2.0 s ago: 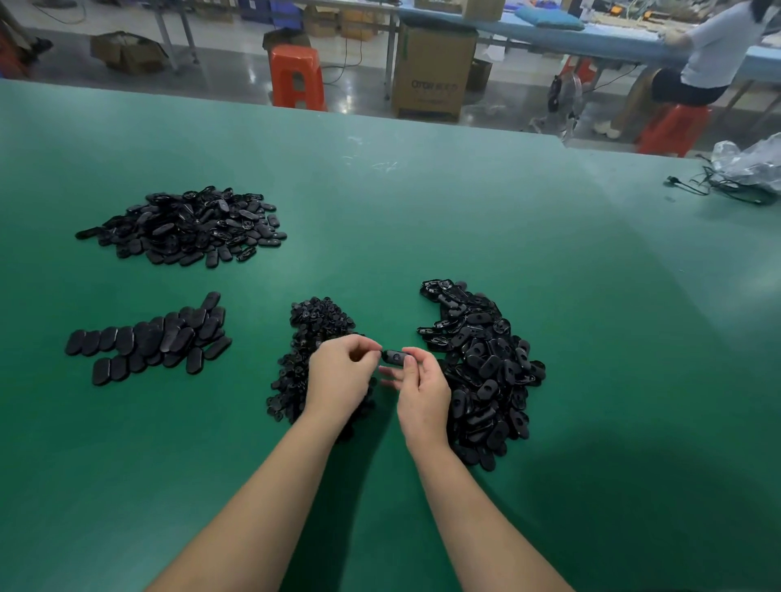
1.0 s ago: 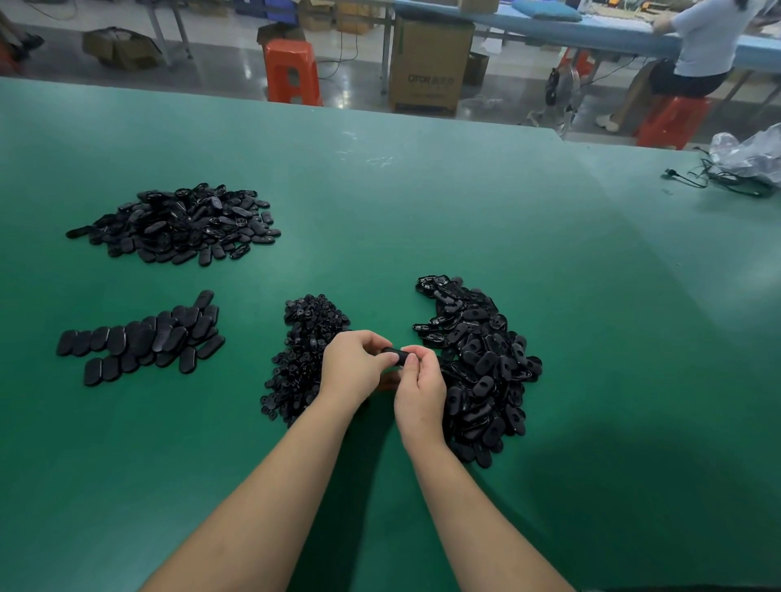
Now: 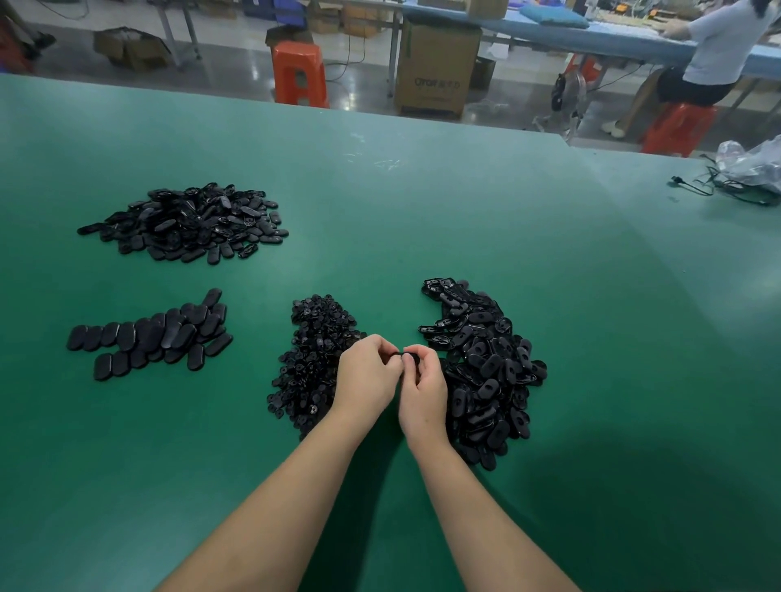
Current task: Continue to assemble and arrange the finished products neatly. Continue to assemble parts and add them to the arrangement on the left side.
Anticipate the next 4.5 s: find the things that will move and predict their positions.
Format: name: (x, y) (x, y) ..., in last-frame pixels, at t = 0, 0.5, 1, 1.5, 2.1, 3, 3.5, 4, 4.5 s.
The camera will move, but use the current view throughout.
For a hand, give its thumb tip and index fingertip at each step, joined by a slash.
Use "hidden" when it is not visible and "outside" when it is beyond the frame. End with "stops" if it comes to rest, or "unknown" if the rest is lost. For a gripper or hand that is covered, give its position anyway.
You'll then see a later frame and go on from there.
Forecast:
black oval plastic shell: (406, 356) (394, 361) (151, 332) (127, 338) stops
black oval plastic shell: hidden hidden hidden hidden hidden (408, 310) (392, 355) stops
left hand: (393, 354)/(395, 356) (385, 361)/(388, 347) (155, 340)/(138, 343) (242, 340)/(246, 339) (277, 352)/(278, 353) (274, 353)/(282, 350) (279, 356)/(282, 359) (269, 351)/(273, 356) (286, 340)/(295, 336)
right hand: (407, 357)/(402, 355) (405, 356)/(398, 353) (394, 357)/(388, 362) (388, 362)/(382, 368) (407, 336)/(404, 328) (409, 309)/(413, 302) (401, 354)/(399, 347) (403, 359)/(392, 347) (402, 357)/(392, 350)

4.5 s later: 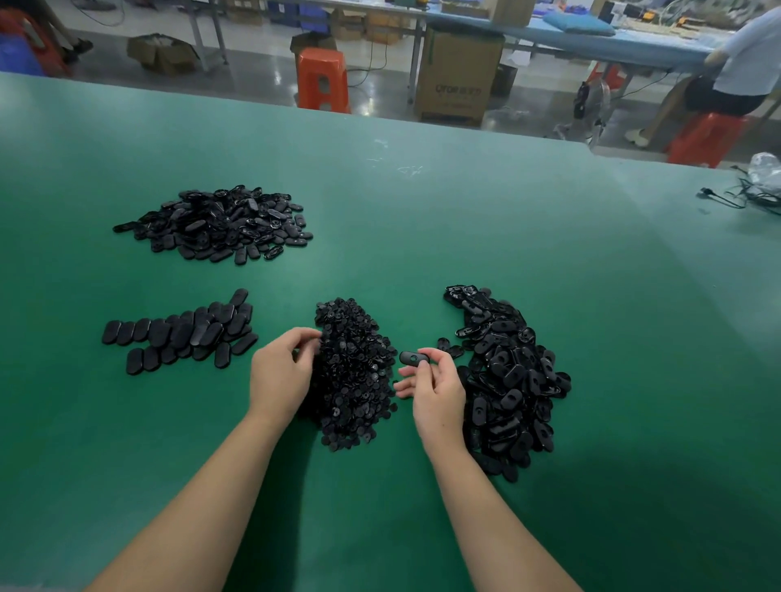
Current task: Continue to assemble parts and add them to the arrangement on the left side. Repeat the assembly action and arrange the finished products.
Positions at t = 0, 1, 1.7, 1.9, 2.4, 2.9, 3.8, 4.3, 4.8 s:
black oval plastic shell: (414, 359) (424, 359) (424, 358) (424, 357) (424, 360) (425, 359) (267, 323) (179, 328) (183, 332)
left hand: (310, 342)/(320, 338) (407, 357)/(413, 358) (416, 360)/(416, 351) (416, 361)/(416, 354) (411, 360)/(416, 360) (415, 358)/(416, 361) (268, 329)/(256, 321) (181, 331)/(167, 325) (298, 355)/(309, 348)
right hand: (424, 363)/(415, 356) (427, 363)/(418, 357) (431, 365)/(421, 356) (425, 361)/(420, 359) (425, 363)/(418, 360) (427, 361)/(420, 360) (418, 360)/(408, 364) (412, 360)/(404, 369) (407, 370)/(401, 368)

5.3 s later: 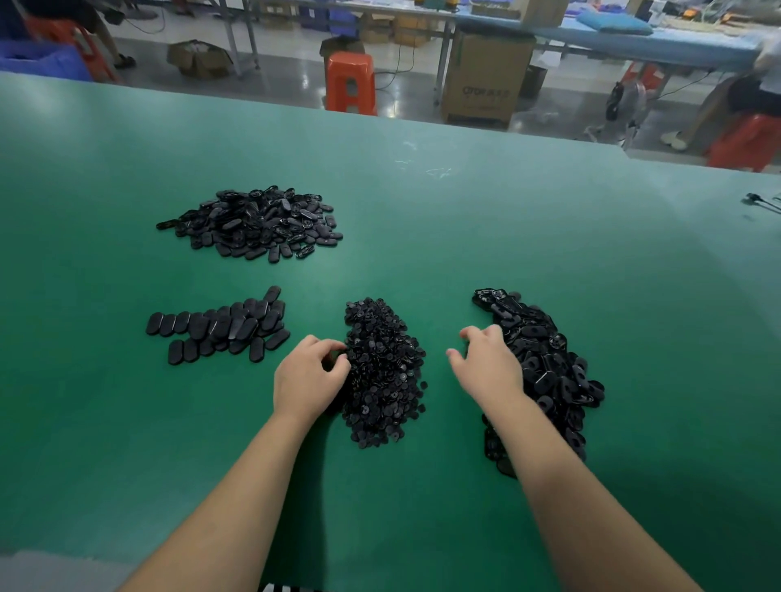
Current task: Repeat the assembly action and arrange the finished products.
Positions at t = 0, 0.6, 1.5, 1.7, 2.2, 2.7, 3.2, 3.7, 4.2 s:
black oval plastic shell: hidden (474, 347) (436, 365) (436, 366) (435, 365) (436, 362) (436, 358) stops
small black plastic button: hidden hidden hidden hidden (330, 342) (393, 338) (421, 353) (431, 356) hidden
left hand: (341, 355)/(346, 349) (341, 353)/(346, 352) (350, 352)/(348, 358) (349, 352)/(346, 360) (326, 337)/(332, 340) (389, 341)/(395, 334) (411, 353)/(419, 349) (418, 361)/(426, 360) (425, 358)/(423, 359)
right hand: (452, 345)/(466, 333) (484, 346)/(479, 341) (452, 364)/(443, 352) (450, 365)/(440, 354) (447, 363)/(437, 352) (448, 363)/(443, 346) (446, 363)/(439, 354) stops

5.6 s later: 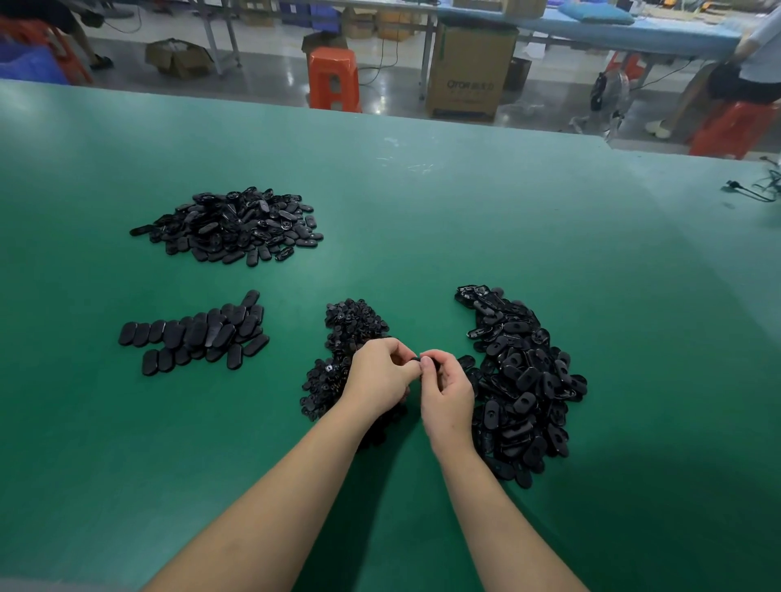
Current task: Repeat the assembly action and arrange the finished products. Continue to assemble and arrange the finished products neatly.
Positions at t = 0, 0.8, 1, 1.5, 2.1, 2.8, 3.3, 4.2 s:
black oval plastic shell: (421, 361) (283, 323) (214, 331) (195, 335) stops
black oval plastic shell: hidden hidden hidden (462, 364) (462, 364) (420, 367) (427, 358) (421, 361)
left hand: (415, 363)/(412, 366) (285, 330)/(274, 323) (220, 329)/(206, 328) (273, 338)/(277, 334) (290, 360)/(296, 358) (297, 370)/(315, 358) (297, 368)/(304, 354) (294, 352)/(294, 356)
right hand: (426, 360)/(420, 359) (426, 360)/(416, 358) (424, 362)/(413, 362) (421, 366)/(409, 366) (417, 368)/(404, 365) (430, 360)/(415, 348) (428, 358)/(430, 355) (422, 370)/(420, 355)

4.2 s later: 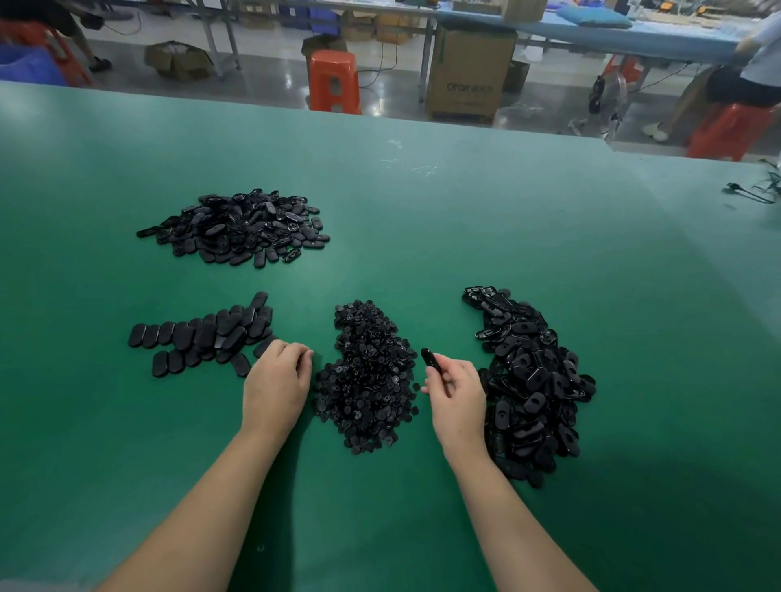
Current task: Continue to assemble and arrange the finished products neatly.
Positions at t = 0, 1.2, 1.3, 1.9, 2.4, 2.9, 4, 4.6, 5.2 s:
black oval plastic shell: (432, 361) (434, 362) (433, 362) (434, 363) (454, 356) (449, 358) (443, 358) stops
small black plastic button: hidden (406, 344) (406, 344) (406, 346) hidden hidden (421, 352) (436, 359) hidden
left hand: (304, 353)/(304, 357) (399, 349)/(403, 342) (400, 349)/(405, 342) (397, 349)/(411, 340) (398, 342)/(408, 340) (422, 374)/(416, 368) (416, 356)/(418, 352) (428, 359)/(434, 360) (434, 366)/(433, 364)
right hand: (432, 370)/(430, 355) (438, 368)/(435, 360) (437, 367)/(434, 360) (437, 367)/(434, 359) (457, 368)/(453, 355) (455, 370)/(449, 354) (451, 369)/(444, 352) (448, 368)/(437, 353) (443, 365)/(436, 361)

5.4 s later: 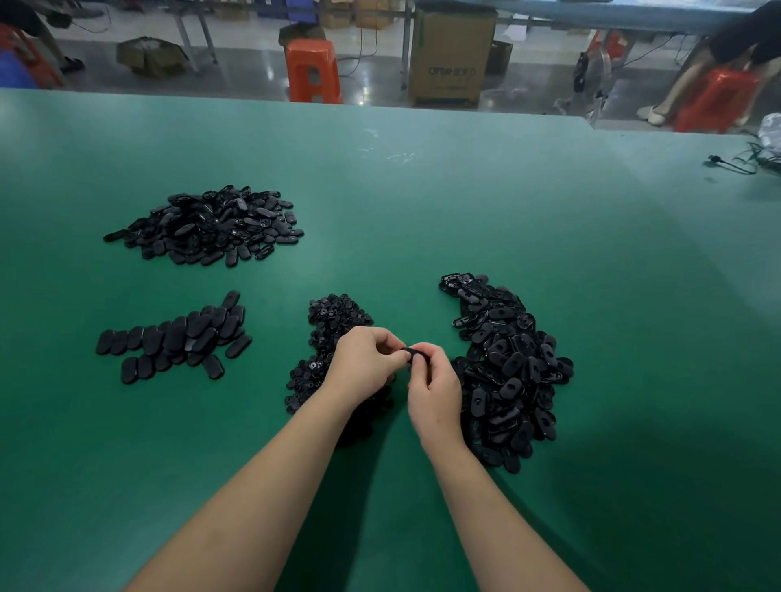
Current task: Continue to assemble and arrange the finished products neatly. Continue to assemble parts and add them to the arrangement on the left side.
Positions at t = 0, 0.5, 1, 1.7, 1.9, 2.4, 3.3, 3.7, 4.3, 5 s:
black oval plastic shell: (415, 353) (413, 354) (410, 357) (184, 334) (169, 320) (169, 327) (170, 339) stops
black oval plastic shell: hidden hidden hidden hidden hidden hidden hidden hidden (448, 303) (411, 350)
left hand: (404, 356)/(406, 356) (409, 356)/(404, 359) (402, 358)/(413, 343) (190, 334)/(178, 336) (174, 324)/(165, 329) (264, 349)/(194, 306) (291, 336)/(298, 350) (280, 330)/(293, 345) (280, 330)/(290, 351) (295, 347)/(310, 343)
right hand: (419, 358)/(410, 352) (418, 358)/(411, 355) (417, 357)/(411, 355) (413, 355)/(405, 356) (412, 355)/(404, 357) (411, 356)/(402, 358) (400, 359)/(393, 361) (469, 319)/(464, 310) (451, 299)/(450, 300) (413, 354)/(414, 336)

